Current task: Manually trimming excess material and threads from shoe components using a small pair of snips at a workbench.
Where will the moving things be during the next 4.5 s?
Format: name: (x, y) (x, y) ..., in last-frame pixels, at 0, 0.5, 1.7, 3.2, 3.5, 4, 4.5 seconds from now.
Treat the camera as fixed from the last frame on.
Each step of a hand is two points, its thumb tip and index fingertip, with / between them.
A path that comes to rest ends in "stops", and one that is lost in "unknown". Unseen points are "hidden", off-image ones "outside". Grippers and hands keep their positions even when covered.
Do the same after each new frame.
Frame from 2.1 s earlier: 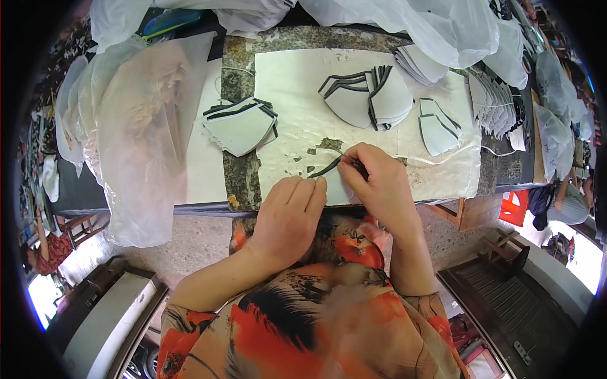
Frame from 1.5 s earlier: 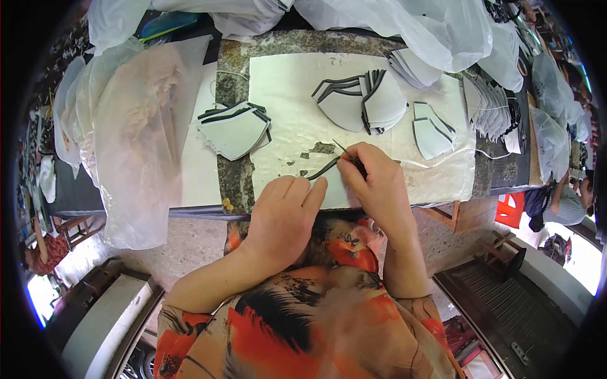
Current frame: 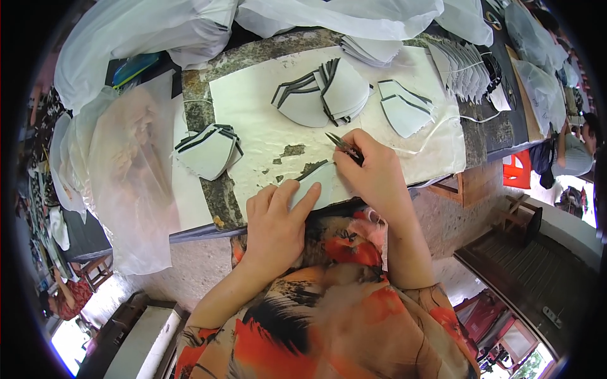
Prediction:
small dark thread snips: (346, 149) (342, 157) (358, 167) (352, 167) hidden hidden hidden
grey shoe panel with black edge: (320, 185) (321, 185) (313, 206) (300, 209) (304, 209) (313, 212) (330, 213)
long white tape strip: (430, 135) (430, 136) (429, 141) (431, 147) (414, 140) (427, 138) (430, 141)
left hand: (293, 216)/(319, 187) (314, 207)/(314, 173) (324, 198)/(320, 188) (314, 180)/(314, 184) (314, 182)/(318, 182) (323, 181)/(325, 182) (341, 183)/(342, 185)
right hand: (340, 153)/(346, 150) (338, 158)/(344, 153) (342, 183)/(344, 176) (352, 202)/(338, 186) (343, 186)/(331, 173) (346, 177)/(337, 179) (359, 170)/(346, 194)

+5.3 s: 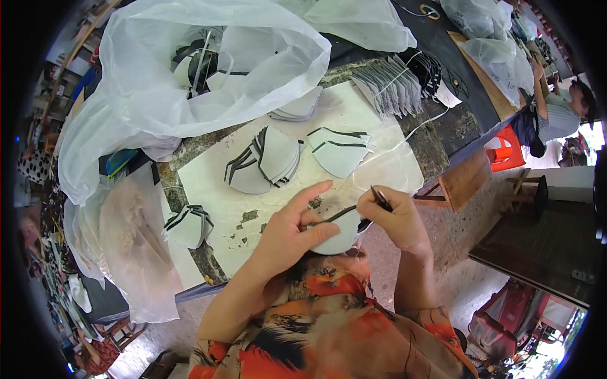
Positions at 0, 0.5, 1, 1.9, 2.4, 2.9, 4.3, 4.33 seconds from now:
small dark thread snips: (381, 199) (407, 163) hidden hidden (286, 285) (284, 230) (283, 222) (284, 222)
grey shoe panel with black edge: (337, 232) (337, 150) stops
grey shoe panel with black edge: (280, 153) (284, 154) (279, 156) (270, 235) (270, 235) (266, 247) stops
long white tape strip: (381, 156) (387, 164) (376, 179) (366, 217) (356, 224) (370, 205) (375, 203) (376, 203)
left hand: (332, 229)/(325, 187) (282, 177)/(272, 148) (271, 182)/(270, 155) (281, 271)/(275, 261) (279, 272)/(275, 254) stops
right hand: (357, 207)/(359, 212) (395, 156)/(394, 149) (295, 288)/(274, 281) (293, 270)/(275, 235) (267, 295)/(268, 290) (274, 235)/(283, 232) (278, 227)/(284, 220) (278, 227)/(284, 219)

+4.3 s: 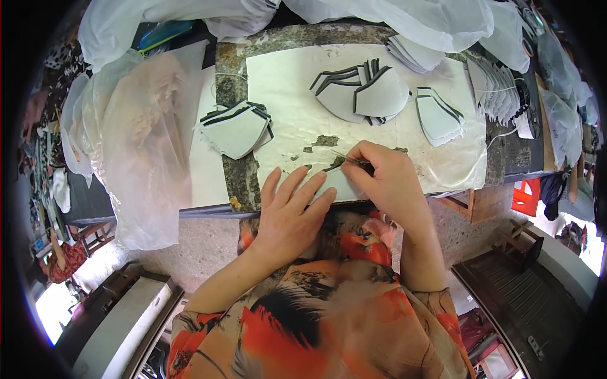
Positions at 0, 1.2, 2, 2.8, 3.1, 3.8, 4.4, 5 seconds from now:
small dark thread snips: (356, 163) (377, 149) (376, 144) (383, 172) (382, 173) hidden hidden (415, 185)
grey shoe panel with black edge: (340, 185) (354, 178) (360, 181) (353, 195) (345, 203) (323, 219) (335, 218) (380, 205)
long white tape strip: (457, 185) (464, 176) (467, 173) (474, 175) (474, 174) (445, 153) (451, 154) (473, 144)
left hand: (319, 211)/(331, 193) (338, 196)/(342, 168) (337, 194)/(353, 158) (331, 207)/(340, 179) (347, 200)/(338, 188) (337, 190)/(348, 183) (344, 189)/(348, 181) (384, 197)/(390, 145)
right hand: (348, 166)/(355, 160) (367, 149)/(374, 144) (368, 145)/(377, 145) (369, 180)/(368, 177) (368, 180)/(362, 175) (364, 185)/(351, 182) (373, 175)/(359, 197) (397, 179)/(393, 180)

